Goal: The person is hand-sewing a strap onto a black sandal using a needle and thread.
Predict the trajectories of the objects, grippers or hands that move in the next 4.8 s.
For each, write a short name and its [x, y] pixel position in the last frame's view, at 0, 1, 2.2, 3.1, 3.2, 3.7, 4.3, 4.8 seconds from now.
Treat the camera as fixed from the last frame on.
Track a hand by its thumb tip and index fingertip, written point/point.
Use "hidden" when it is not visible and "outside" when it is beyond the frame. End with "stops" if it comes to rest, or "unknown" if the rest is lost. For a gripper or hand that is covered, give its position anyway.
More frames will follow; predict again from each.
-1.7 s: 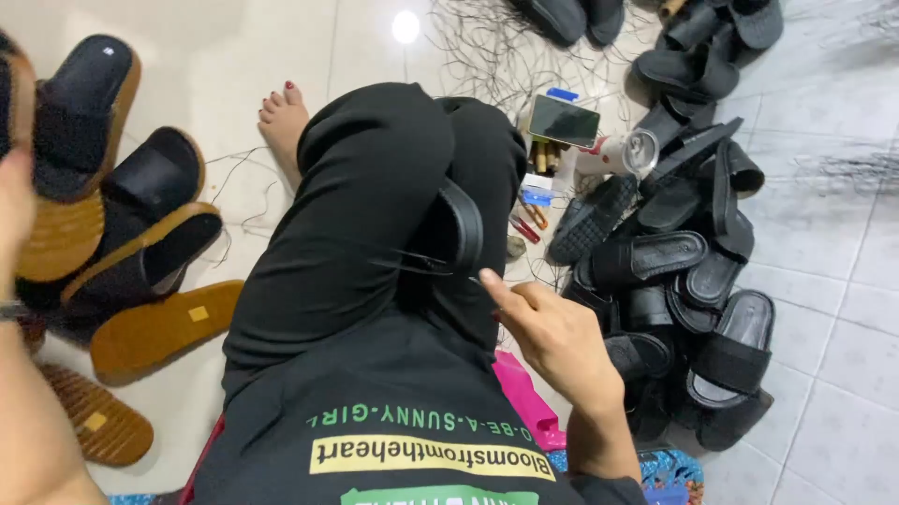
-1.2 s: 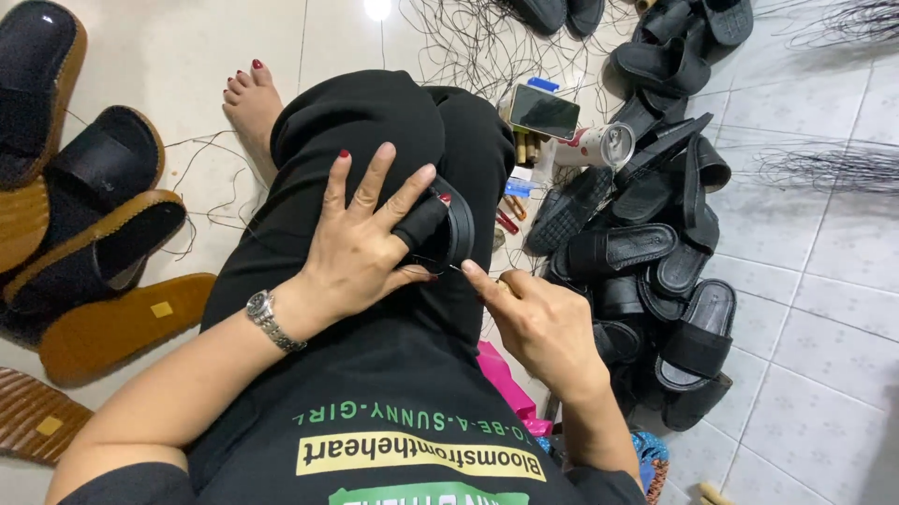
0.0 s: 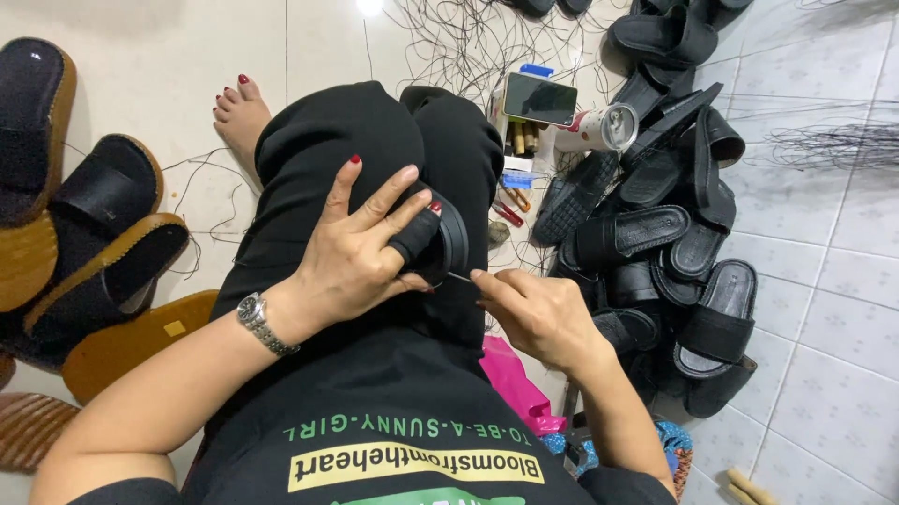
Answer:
black sandal: [444, 236] [433, 232] [432, 244] [428, 245] [428, 245] [428, 245] [430, 239] [433, 230]
wooden-handled sewing awl: [475, 283] [462, 280] [500, 334] [475, 330] [433, 352] [692, 325] [477, 313] [479, 296]
black sewing thread: [433, 285] [411, 271] [442, 310] [408, 302] [410, 310] [385, 265] [429, 291] [429, 273]
left hand: [443, 285]/[393, 250] [395, 299]/[384, 287] [419, 290]/[426, 249] [388, 329]/[379, 322] [384, 336]/[380, 321] [261, 269]/[255, 278] [418, 279]/[391, 300] [419, 249]/[376, 278]
right hand: [484, 299]/[479, 275] [474, 297]/[465, 279] [456, 334]/[458, 327] [436, 323]/[423, 310] [409, 324]/[400, 309] [669, 307]/[698, 299] [441, 293]/[440, 300] [447, 272]/[445, 285]

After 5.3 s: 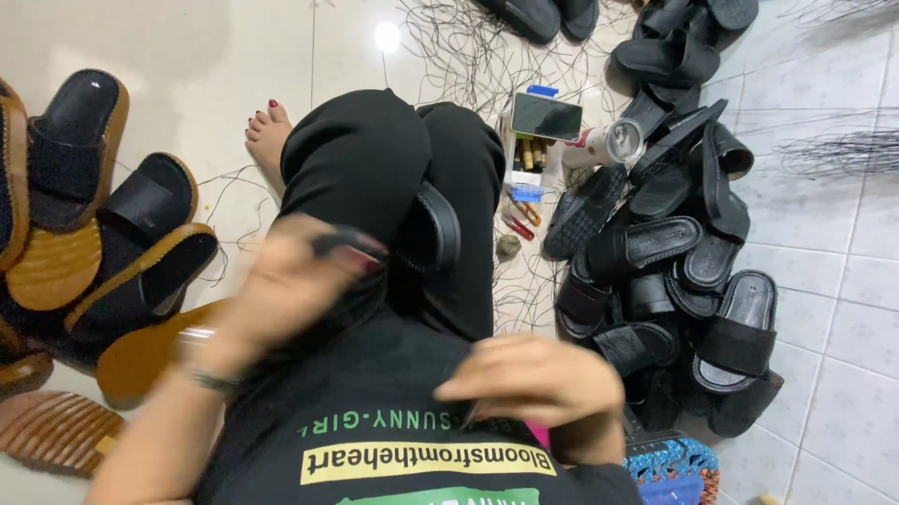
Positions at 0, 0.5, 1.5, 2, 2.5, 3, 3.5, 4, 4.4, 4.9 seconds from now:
wooden-handled sewing awl: [489, 281] [494, 276] [479, 268] [473, 265] [474, 265] [462, 266] [452, 279] [453, 287] [447, 283] [496, 332]
black sewing thread: [405, 261] [413, 260] [413, 260] [413, 260] [413, 260] [413, 260] [413, 260] [409, 274] [418, 273] [441, 299]
left hand: [341, 255]/[347, 252] [378, 273]/[334, 223] [442, 276]/[399, 254] [438, 270]/[407, 246] [442, 269]/[417, 225] [434, 269]/[421, 213] [425, 267]/[423, 222] [393, 313]/[389, 300] [410, 288]/[414, 277] [412, 285]/[418, 247]
right hand: [476, 393]/[438, 375] [496, 291]/[459, 260] [501, 294]/[471, 258] [492, 281]/[463, 256] [485, 283]/[467, 258] [471, 275]/[464, 260] [465, 288]/[453, 273] [459, 298]/[458, 284] [462, 299]/[454, 285] [466, 338]/[469, 299]

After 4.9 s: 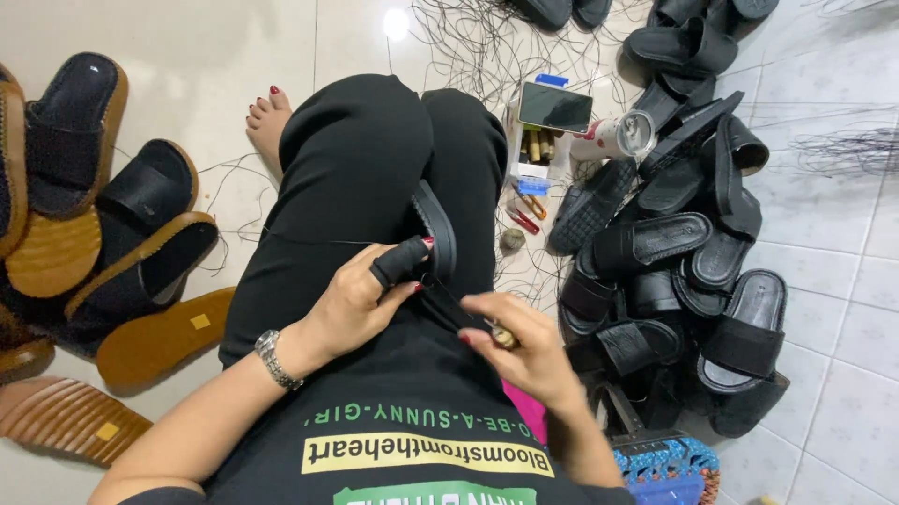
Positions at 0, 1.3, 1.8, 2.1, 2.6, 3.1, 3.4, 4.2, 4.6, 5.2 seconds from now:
wooden-handled sewing awl: [499, 334] [514, 298] [614, 335] [802, 371] [480, 316] [482, 306] [481, 300] [481, 295] [485, 294] [470, 279]
black sewing thread: [442, 300] [452, 290] [390, 263] [374, 260] [423, 284] [432, 277] [432, 270] [407, 284] [416, 287] [416, 287]
left hand: [414, 284]/[420, 246] [424, 292]/[416, 286] [305, 251]/[305, 247] [246, 214]/[213, 182] [393, 287]/[374, 302] [419, 248]/[409, 265] [420, 236]/[433, 247] [144, 228]/[114, 239] [424, 293]/[414, 246] [436, 284]/[429, 236]
right hand: [468, 339]/[472, 300] [481, 307]/[482, 311] [649, 321]/[655, 319] [778, 338]/[832, 342] [445, 306]/[453, 265] [449, 284]/[447, 297] [449, 276]/[447, 288] [494, 305]/[450, 277] [497, 313]/[456, 273] [485, 299]/[457, 275]

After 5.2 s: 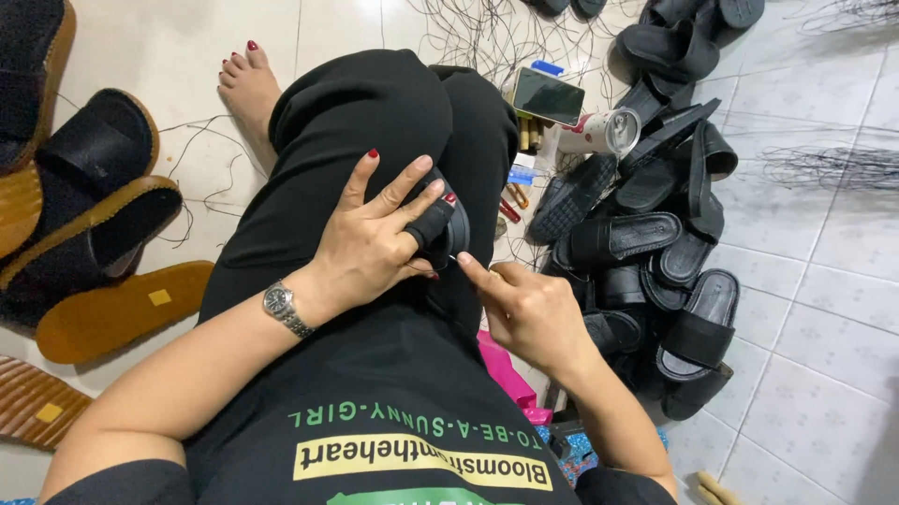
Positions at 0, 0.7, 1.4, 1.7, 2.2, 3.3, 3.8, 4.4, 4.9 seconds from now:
black sandal: [448, 224] [449, 225] [436, 216] [428, 233] [428, 233] [434, 234] [429, 234] [429, 234] [430, 129]
wooden-handled sewing awl: [475, 269] [476, 272] [451, 292] [444, 289] [438, 291] [494, 329] [446, 335] [654, 291] [450, 243]
black sewing thread: [428, 277] [428, 277] [428, 277] [404, 286] [411, 278] [448, 309] [401, 303] [389, 264] [419, 265]
left hand: [438, 271]/[434, 221] [445, 274]/[427, 229] [425, 271]/[435, 226] [378, 295]/[364, 288] [397, 285]/[394, 273] [423, 291]/[424, 259] [392, 328]/[386, 310] [313, 237]/[274, 216] [416, 264]/[387, 268]
right hand: [488, 290]/[462, 265] [492, 287]/[472, 265] [459, 308]/[451, 287] [451, 309]/[452, 292] [451, 303]/[448, 292] [465, 327]/[463, 329] [421, 318]/[415, 307] [642, 278]/[636, 269] [427, 211]/[440, 186]

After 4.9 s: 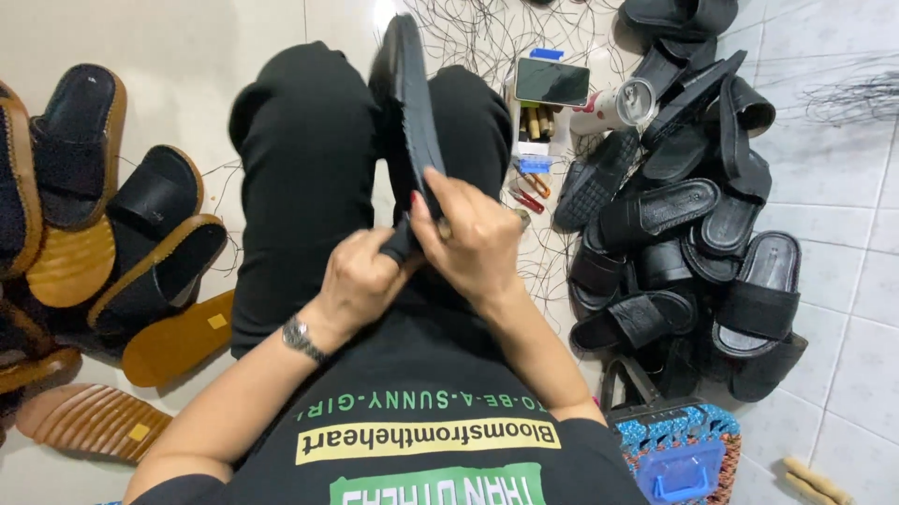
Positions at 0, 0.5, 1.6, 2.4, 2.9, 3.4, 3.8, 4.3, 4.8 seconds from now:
black sandal: [410, 126] [428, 138] [421, 134] [426, 122] [430, 118] [434, 121] [430, 121] [426, 116] [429, 128]
wooden-handled sewing awl: [444, 229] [490, 266] [491, 266] [500, 254] [495, 237] [494, 235] [503, 244] [477, 239] [470, 236]
black sewing thread: [417, 252] [445, 252] [395, 232] [427, 224] stops
left hand: [422, 256]/[396, 264] [422, 229]/[413, 252] [103, 161]/[72, 181] [446, 239]/[415, 202] [448, 234]/[421, 196] [454, 236]/[432, 193] [450, 236]/[423, 204] [446, 233]/[433, 190] [433, 243]/[432, 185]
right hand: [418, 202]/[426, 176] [451, 246]/[452, 257] [497, 282]/[474, 238] [514, 274]/[472, 226] [500, 253]/[473, 221] [501, 255]/[481, 232] [497, 259]/[482, 234] [496, 249]/[471, 232] [485, 252]/[465, 232]

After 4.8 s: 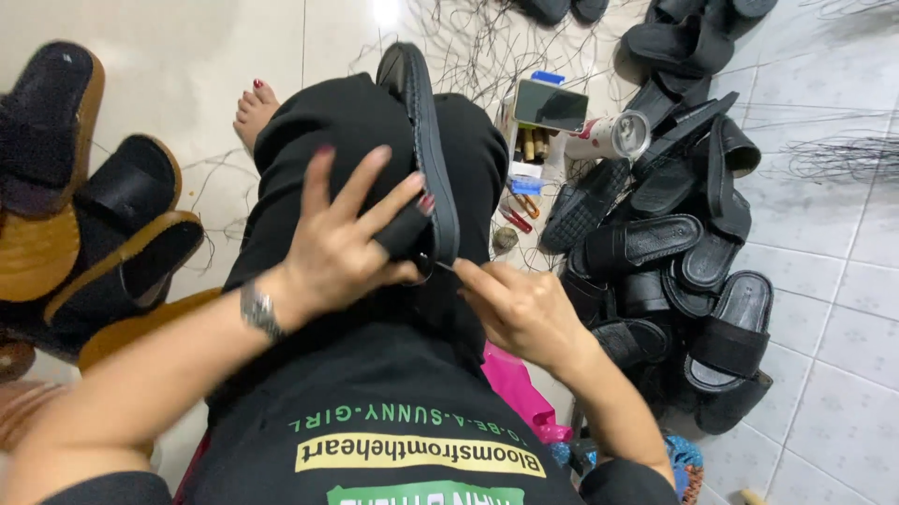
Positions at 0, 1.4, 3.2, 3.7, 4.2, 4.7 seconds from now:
black sandal: [427, 157] [418, 165] [411, 164] [404, 167] [408, 200] [417, 178]
wooden-handled sewing awl: [461, 272] [503, 337] [694, 345] [425, 268] [468, 308] [467, 292]
black sewing thread: [419, 272] [450, 312] [360, 254] [313, 258] [415, 315] [419, 271]
left hand: [422, 279]/[425, 218] [419, 282]/[418, 258] [117, 160]/[87, 176] [412, 294]/[384, 297] [402, 283]/[366, 305] [400, 229]/[413, 242]
right hand: [474, 289]/[455, 267] [458, 337]/[464, 323] [701, 328]/[718, 334] [404, 250]/[410, 210] [433, 295]/[435, 301] [432, 277]/[430, 289]

